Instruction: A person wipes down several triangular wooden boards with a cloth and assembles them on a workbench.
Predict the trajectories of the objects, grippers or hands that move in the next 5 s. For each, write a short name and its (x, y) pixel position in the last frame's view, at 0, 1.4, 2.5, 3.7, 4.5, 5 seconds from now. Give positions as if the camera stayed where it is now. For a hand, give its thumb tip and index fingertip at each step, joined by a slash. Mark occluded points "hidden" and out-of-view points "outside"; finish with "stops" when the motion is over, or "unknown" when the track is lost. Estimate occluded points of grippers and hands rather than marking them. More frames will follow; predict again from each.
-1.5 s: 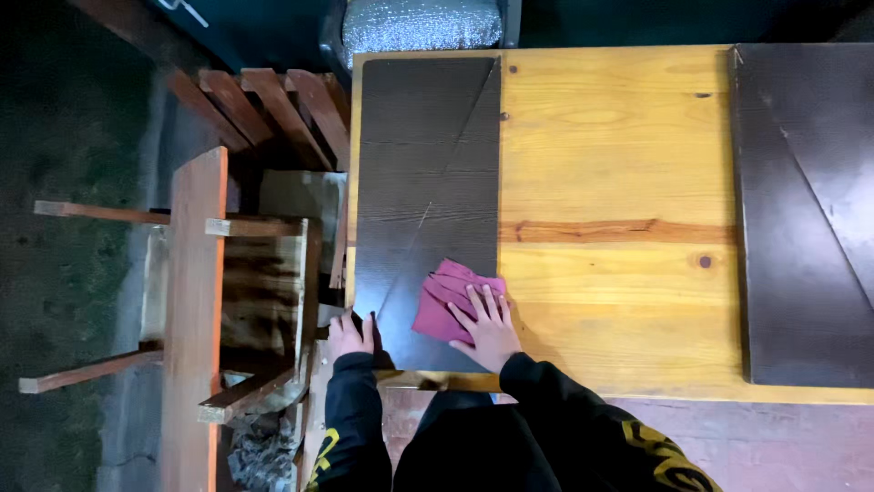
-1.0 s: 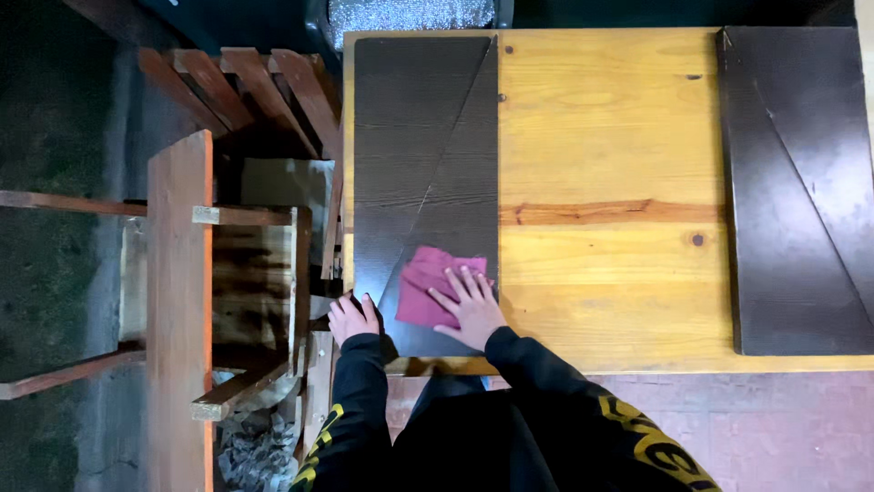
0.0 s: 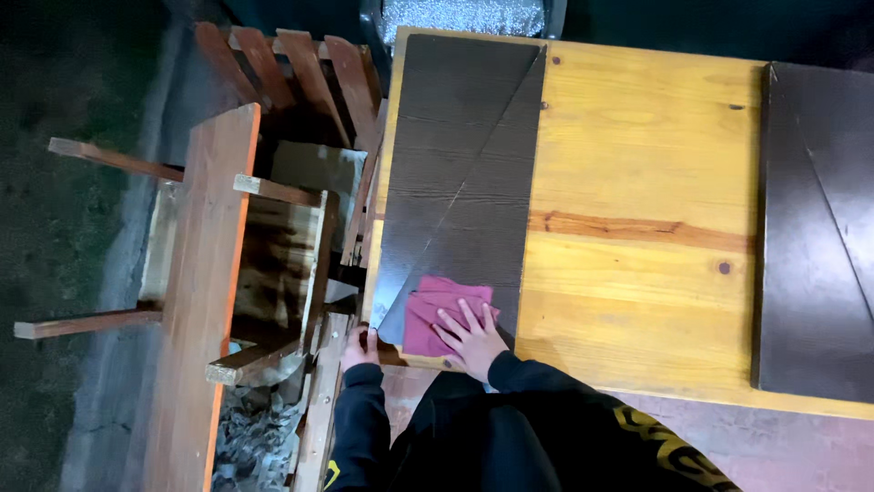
pink cloth: (445, 314) (438, 297) (458, 297) (459, 276) (454, 250) (462, 256)
left hand: (375, 321)/(367, 322) (367, 329)/(365, 315) (380, 275)/(371, 276) (385, 282)/(380, 251) (413, 269)/(404, 237) (432, 278)/(403, 236)
right hand: (443, 357)/(431, 324) (448, 360)/(420, 313) (465, 331)/(445, 314) (473, 298)/(460, 290) (472, 269)/(453, 258) (484, 274)/(466, 265)

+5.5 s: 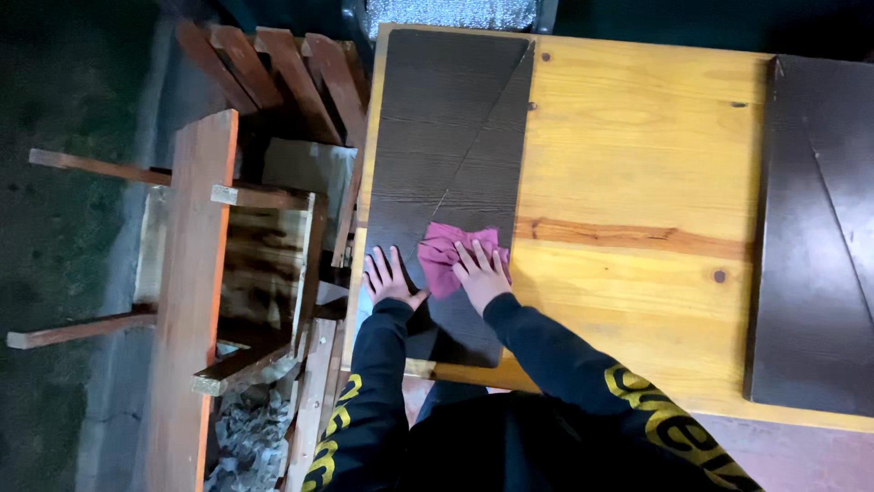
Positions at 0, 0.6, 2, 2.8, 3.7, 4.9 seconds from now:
pink cloth: (457, 256) (459, 250) (487, 193) (476, 206) (480, 170) (499, 161)
left hand: (430, 293)/(392, 246) (435, 292)/(393, 245) (456, 257)/(418, 221) (453, 257)/(418, 221) (458, 262)/(416, 221) (486, 231)/(434, 204)
right hand: (471, 278)/(457, 267) (465, 271)/(455, 261) (473, 221)/(481, 200) (467, 238)/(472, 224) (490, 217)/(482, 182) (511, 211)/(502, 176)

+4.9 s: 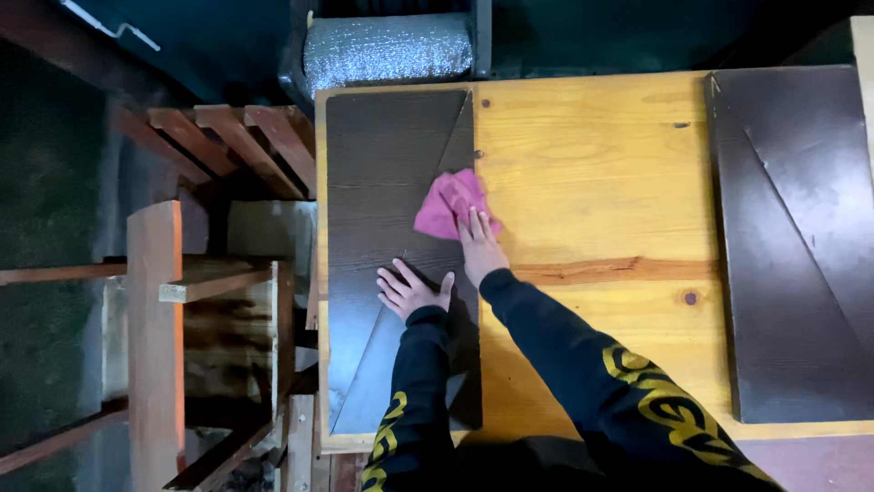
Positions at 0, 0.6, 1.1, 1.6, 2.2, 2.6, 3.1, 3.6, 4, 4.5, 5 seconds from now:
pink cloth: (453, 206) (450, 198) (454, 188) (444, 173) (437, 159) (445, 156) (450, 149) (454, 137) (451, 130) (516, 286) (600, 351)
left hand: (451, 279)/(394, 260) (445, 273)/(393, 254) (446, 272)/(395, 253) (446, 271)/(420, 244) (462, 263)/(429, 230) (462, 262)/(430, 231) (462, 263)/(431, 231) (462, 262)/(431, 230) (463, 264)/(432, 231) (471, 294)/(477, 277) (595, 337)/(581, 322)
right hand: (473, 254)/(459, 221) (471, 238)/(458, 213) (468, 219)/(462, 202) (461, 209)/(452, 191) (458, 196)/(442, 172) (464, 200)/(451, 171) (468, 198)/(457, 164) (472, 187)/(462, 154) (473, 180)/(462, 146) (509, 323)/(516, 291) (607, 378)/(622, 362)

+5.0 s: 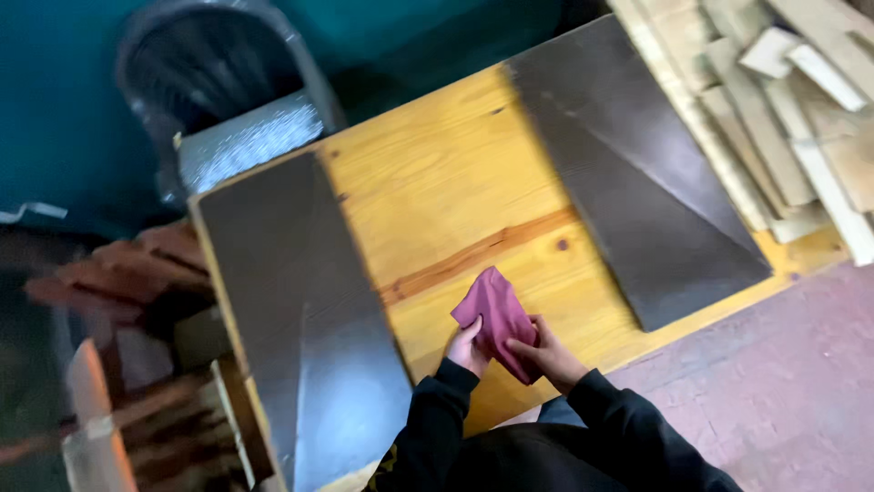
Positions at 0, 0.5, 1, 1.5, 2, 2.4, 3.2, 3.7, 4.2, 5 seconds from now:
pink cloth: (497, 320) (674, 269) (789, 187) (803, 180) stops
dark brown triangular board: (348, 373) (348, 373) (348, 373) (348, 373) (348, 373) (354, 353) (355, 355) (395, 340) (416, 357) (510, 289)
left hand: (486, 310)/(479, 302) (650, 259)/(636, 253) (784, 181)/(741, 169) (559, 266)/(552, 256) (314, 414)/(295, 415) (288, 428)/(253, 428) (279, 441)/(260, 430) (316, 488)/(328, 464) (436, 372)/(458, 352) (475, 341)/(486, 366)
right hand: (504, 341)/(517, 322) (693, 295)/(705, 280) (807, 227)/(818, 221) (706, 285)/(722, 268) (452, 390)/(443, 353) (373, 393)/(388, 352) (395, 336)/(399, 344) (435, 300)/(447, 307) (472, 278)/(447, 281) (649, 291)/(622, 308)

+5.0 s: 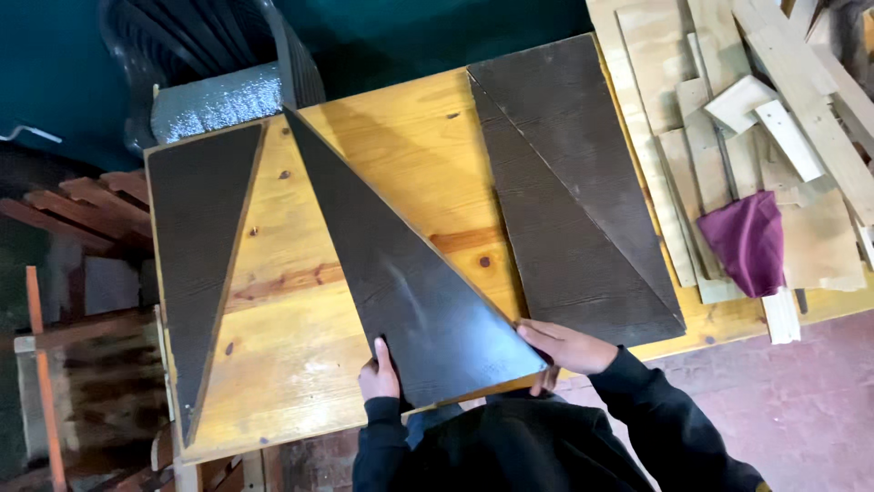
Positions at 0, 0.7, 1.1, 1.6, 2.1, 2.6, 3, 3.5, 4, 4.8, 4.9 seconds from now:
pink cloth: (747, 241) (747, 241) (747, 241) (747, 241) (747, 241) (747, 241) (747, 241) (739, 240) (596, 304) (488, 318) (495, 319)
dark brown triangular board: (414, 298) (429, 289) (434, 290) (434, 291) (435, 297) (433, 294) (432, 293) (428, 290) (434, 293) stops
left hand: (378, 339)/(392, 364) (413, 332)/(401, 360) (413, 333)/(402, 359) (414, 338)/(402, 359) (418, 343)/(396, 346) (416, 340)/(394, 341) (415, 343)/(392, 345) (405, 359)/(392, 354) (428, 371)/(399, 350) (425, 381)/(414, 349) (424, 379)/(414, 348)
right hand: (519, 329)/(505, 338) (527, 369)/(528, 343) (531, 371)/(532, 345) (537, 364)/(540, 353) (537, 361)/(536, 355) (539, 359)/(540, 358) (529, 365)/(537, 361) (755, 264)/(802, 250) (610, 313)/(627, 294) (478, 348)/(493, 313) (483, 355)/(501, 315)

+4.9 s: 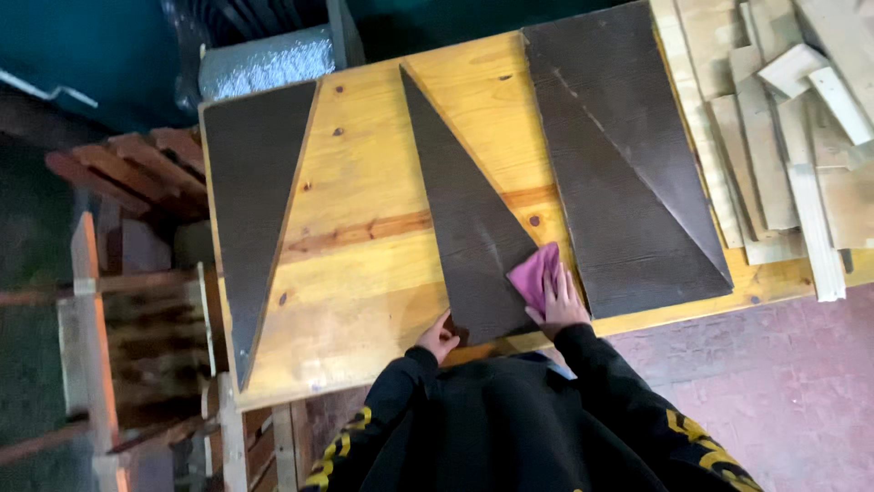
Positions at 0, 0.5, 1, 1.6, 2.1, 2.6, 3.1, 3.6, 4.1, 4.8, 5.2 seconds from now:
pink cloth: (537, 276) (530, 285) (530, 278) (529, 274) (522, 271) (498, 263) (500, 263) (490, 275) (493, 290) (474, 284) (503, 289)
left hand: (463, 334)/(451, 306) (459, 338)/(448, 310) (460, 339)/(446, 311) (463, 340)/(443, 311) (468, 355)/(442, 312) (464, 352)/(447, 305) (458, 354)/(445, 307) (453, 357)/(446, 315) (445, 351)/(438, 318) (434, 355)/(431, 324) (428, 356)/(429, 328)
right hand: (524, 310)/(545, 269) (542, 305)/(532, 282) (538, 307)/(531, 278) (520, 305)/(528, 278) (513, 306)/(516, 271) (505, 303)/(498, 279) (497, 302)/(497, 273) (481, 318)/(493, 281) (480, 334)/(496, 296) stops

